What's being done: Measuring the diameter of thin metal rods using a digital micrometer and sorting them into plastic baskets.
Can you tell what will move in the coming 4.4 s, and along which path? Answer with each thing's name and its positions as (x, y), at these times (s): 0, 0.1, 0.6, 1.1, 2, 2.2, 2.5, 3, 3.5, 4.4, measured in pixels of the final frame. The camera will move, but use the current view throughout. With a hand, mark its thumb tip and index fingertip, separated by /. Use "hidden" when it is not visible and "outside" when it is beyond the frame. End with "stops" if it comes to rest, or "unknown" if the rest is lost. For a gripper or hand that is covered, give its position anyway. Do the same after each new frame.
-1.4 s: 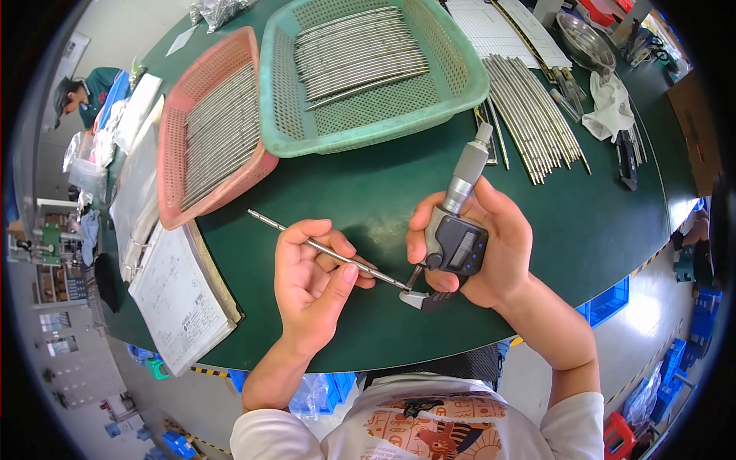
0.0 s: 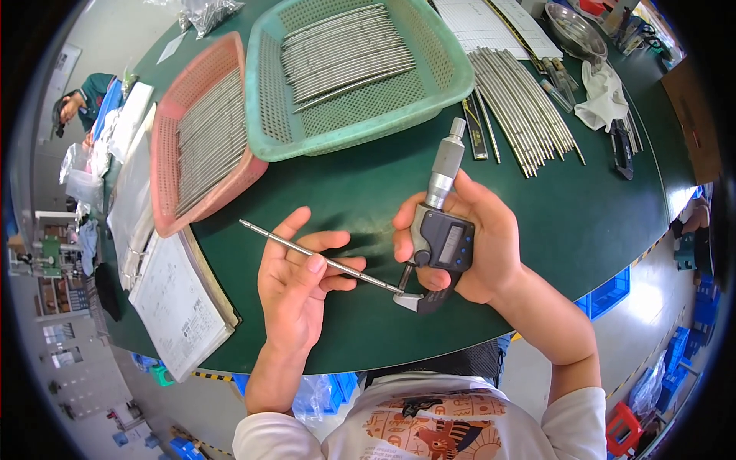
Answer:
digital micrometer: (442, 231) (440, 232) (441, 231) (436, 227) (587, 221) (567, 173) (568, 166) hidden hidden hidden
left hand: (314, 254)/(306, 213) (314, 255)/(306, 212) (315, 257)/(304, 213) (316, 249)/(309, 214) (365, 80)/(366, 76) (355, 74)/(354, 66) (391, 99)/(387, 88) (408, 117)/(400, 109) (629, 194)/(620, 177) (626, 278)/(623, 277)
right hand: (460, 167)/(405, 224) (461, 166)/(404, 225) (465, 164)/(406, 224) (458, 160)/(402, 218) (588, 195)/(594, 208) (576, 184)/(582, 196) (565, 156)/(579, 170) (545, 161)/(573, 151) (478, 389)/(463, 386) (545, 404)/(533, 401)

